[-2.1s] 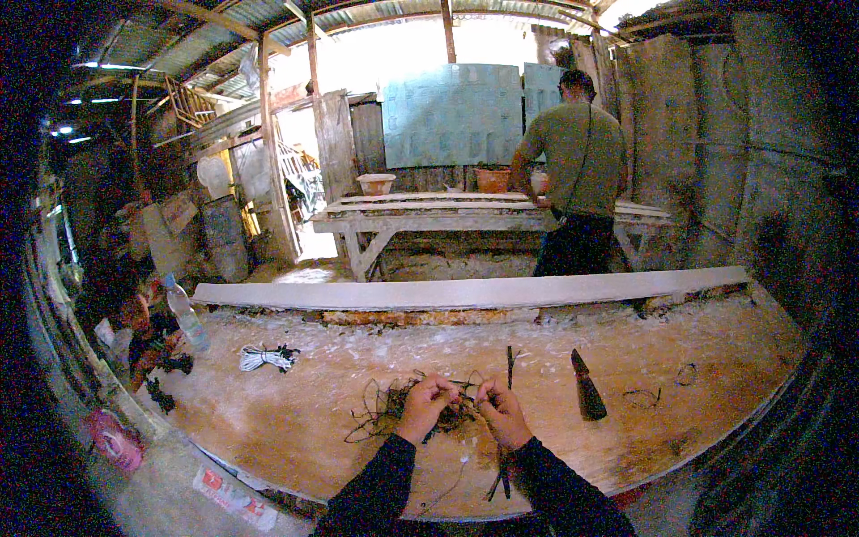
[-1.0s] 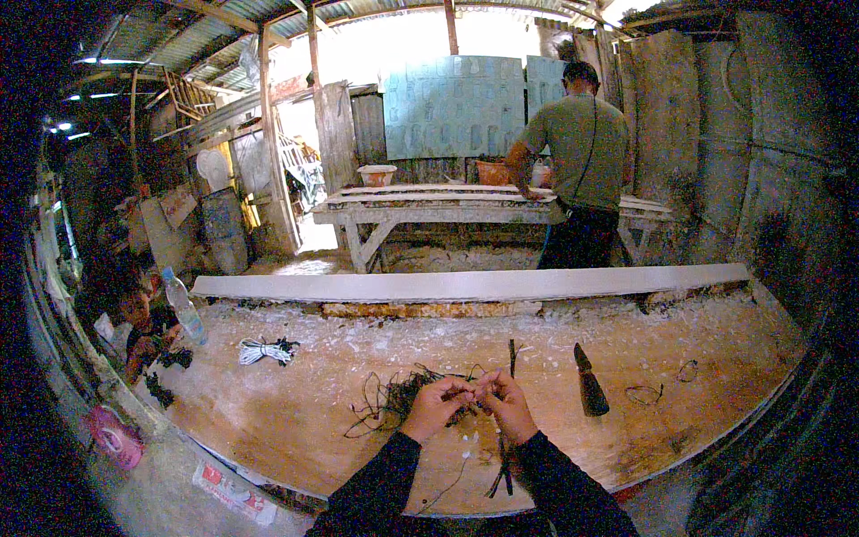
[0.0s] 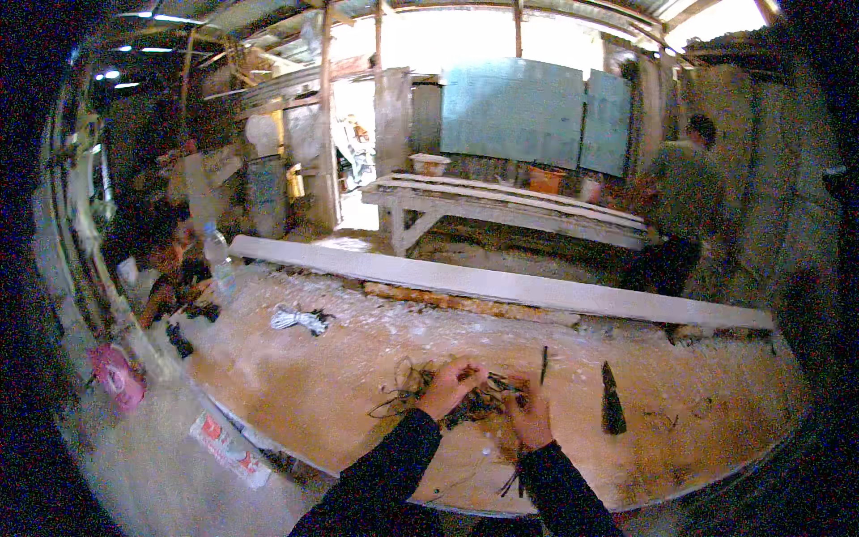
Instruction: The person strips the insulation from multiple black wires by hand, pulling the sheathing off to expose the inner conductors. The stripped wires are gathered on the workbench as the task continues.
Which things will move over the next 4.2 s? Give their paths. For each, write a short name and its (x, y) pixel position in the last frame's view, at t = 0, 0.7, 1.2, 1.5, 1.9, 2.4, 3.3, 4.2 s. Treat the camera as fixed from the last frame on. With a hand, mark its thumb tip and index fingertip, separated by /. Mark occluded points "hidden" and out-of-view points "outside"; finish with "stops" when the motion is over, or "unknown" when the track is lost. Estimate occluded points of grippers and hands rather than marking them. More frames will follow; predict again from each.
tangled bunch of thin black wires: (463, 399) (438, 388) (447, 391) (459, 396) (462, 394) (459, 396) (462, 397) (455, 400)
left hand: (486, 374)/(483, 374) (508, 397)/(513, 367) (488, 382)/(490, 371) (479, 368)/(475, 364) (458, 360)/(454, 358) (491, 389)/(485, 390) (471, 367)/(466, 366) (470, 368)/(469, 366)
right hand: (505, 393)/(510, 380) (505, 394)/(505, 392) (557, 374)/(547, 372) (561, 379)/(554, 356) (513, 394)/(512, 394) (516, 390)/(530, 379) (518, 390)/(526, 387) (485, 434)/(480, 426)

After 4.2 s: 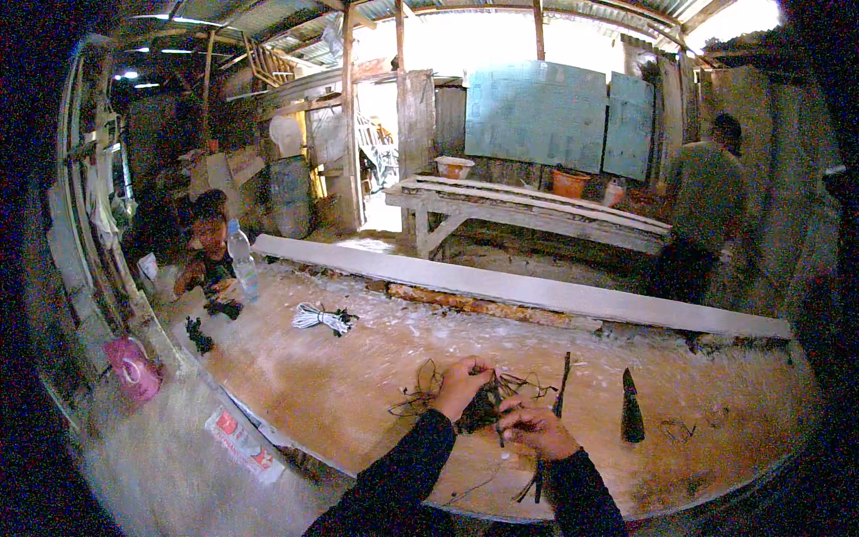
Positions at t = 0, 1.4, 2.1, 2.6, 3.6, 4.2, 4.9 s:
left hand: (493, 371)/(492, 370) (522, 424)/(515, 423) (483, 362)/(477, 362) (492, 374)/(492, 374) (508, 383)/(499, 387) (482, 364)/(481, 362) (518, 400)/(514, 398)
right hand: (505, 438)/(500, 430) (559, 381)/(560, 377) (506, 431)/(497, 421) (509, 434)/(506, 428) (554, 384)/(558, 377) (507, 430)/(504, 418) (541, 399)/(554, 397)

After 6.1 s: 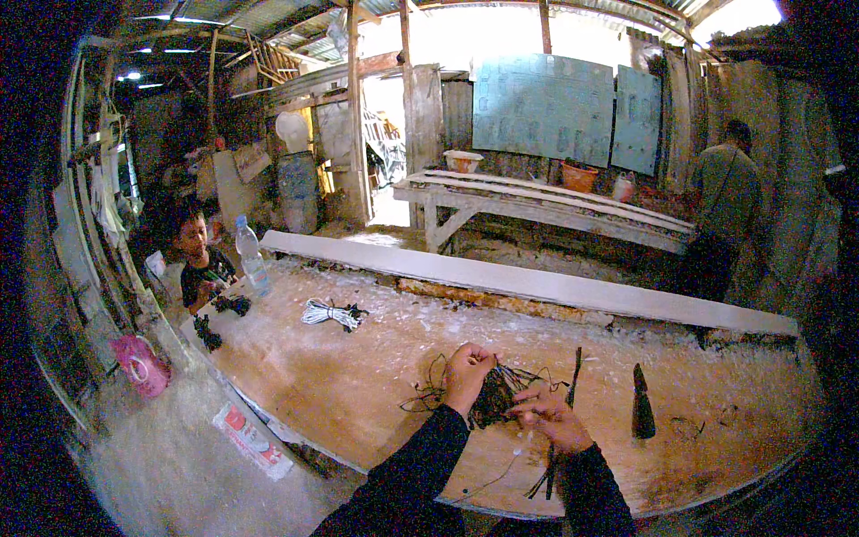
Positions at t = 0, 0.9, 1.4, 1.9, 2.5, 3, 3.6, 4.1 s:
left hand: (494, 357)/(489, 357) (521, 388)/(523, 384) (540, 428)/(539, 424) (527, 390)/(518, 388) (494, 358)/(490, 358) (503, 366)/(500, 363) (531, 408)/(531, 405) (531, 429)/(527, 427)
right hand: (521, 421)/(515, 413) (533, 405)/(548, 402) (573, 375)/(568, 374) (573, 377)/(574, 378) (511, 429)/(504, 416) (518, 422)/(521, 414) (557, 389)/(565, 384) (566, 376)/(563, 374)

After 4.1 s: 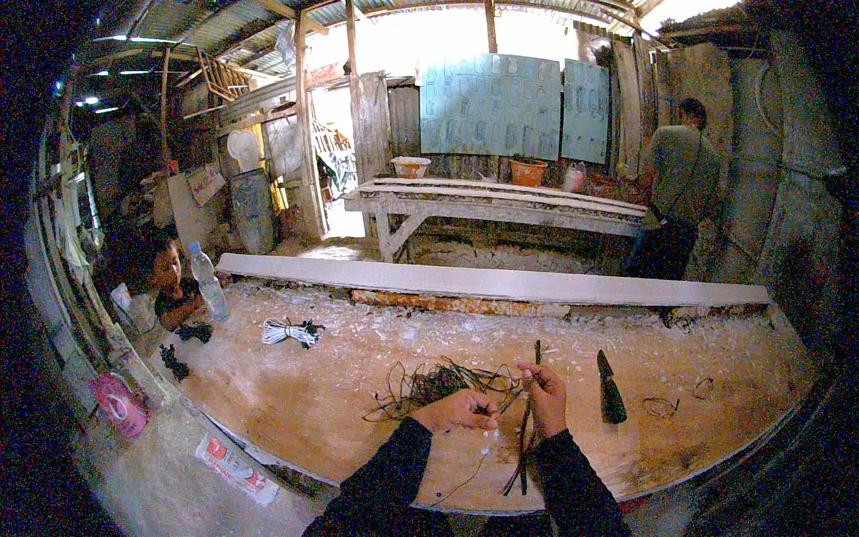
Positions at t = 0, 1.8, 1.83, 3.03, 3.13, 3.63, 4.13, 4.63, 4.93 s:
tangled bunch of thin black wires: (440, 387) (458, 402) (458, 402) (442, 389) (443, 389) (438, 391) (456, 396) stops
left hand: (495, 427)/(491, 425) (465, 372)/(461, 371) (466, 373)/(462, 372) (510, 431)/(509, 428) (516, 432)/(515, 429) (500, 402)/(496, 400) (451, 360)/(449, 360) stops
right hand: (525, 371)/(522, 369) (478, 431)/(484, 425) (478, 428)/(485, 423) (526, 375)/(526, 373) (527, 375)/(529, 375) (528, 371)/(532, 372) (496, 396)/(497, 392) (482, 416)/(473, 411) (493, 401)/(491, 400)

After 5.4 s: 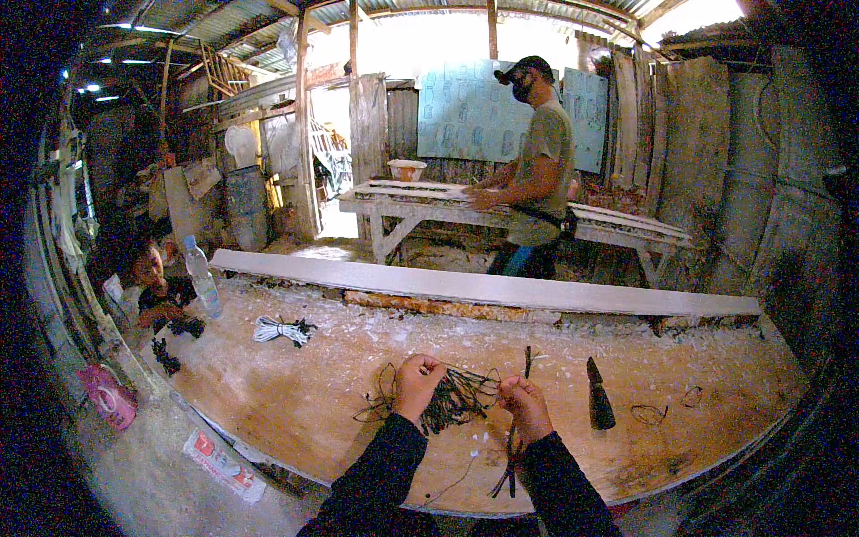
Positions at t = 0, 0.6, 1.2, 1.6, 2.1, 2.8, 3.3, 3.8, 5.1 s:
thin black insulation strip: (514, 456) (514, 456) (514, 456) (514, 456) (522, 440) (525, 431) (533, 424) (526, 392) (485, 365)
left hand: (443, 366)/(438, 368) (437, 360)/(435, 362) (430, 361)/(423, 363) (432, 361)/(428, 355) (433, 365)/(432, 357) (437, 364)/(437, 360) (437, 365)/(435, 362) (461, 376)/(463, 358) (417, 348)/(417, 343)
right hand: (505, 385)/(504, 387) (492, 395)/(492, 396) (487, 401)/(489, 395) (526, 398)/(530, 390) (526, 405)/(527, 395) (521, 414)/(529, 399) (522, 408)/(531, 397) (514, 392)/(520, 376) (514, 387)/(514, 391)

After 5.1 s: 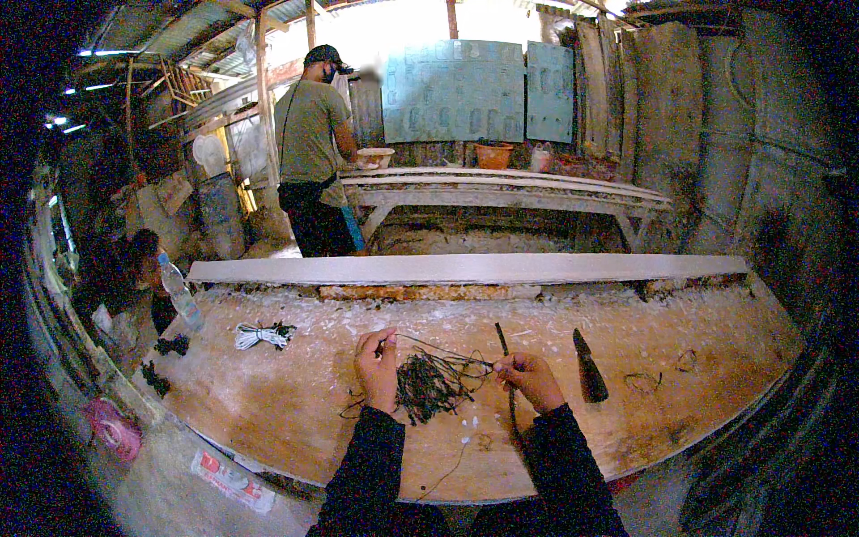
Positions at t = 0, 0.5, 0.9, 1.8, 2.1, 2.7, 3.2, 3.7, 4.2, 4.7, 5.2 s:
thin black insulation strip: (450, 353) (462, 342) (458, 339) (457, 334) (471, 331) (482, 319) (464, 280) (451, 313) (442, 339) (425, 373) (427, 378)
left hand: (393, 338)/(393, 333) (394, 339)/(395, 331) (385, 337)/(387, 330) (383, 338)/(383, 329) (389, 339)/(391, 331) (393, 345)/(391, 342) (444, 358)/(440, 361) (456, 367)/(453, 370) (459, 369)/(457, 368) (400, 339)/(404, 339) (391, 340)/(387, 333)
right hand: (498, 368)/(499, 371) (528, 344)/(527, 350) (526, 345)/(526, 350) (526, 345)/(526, 349) (554, 335)/(548, 338) (570, 332)/(562, 330) (494, 362)/(493, 365) (474, 380)/(475, 376) (471, 389)/(470, 390) (473, 393)/(472, 395) (478, 397)/(473, 398)

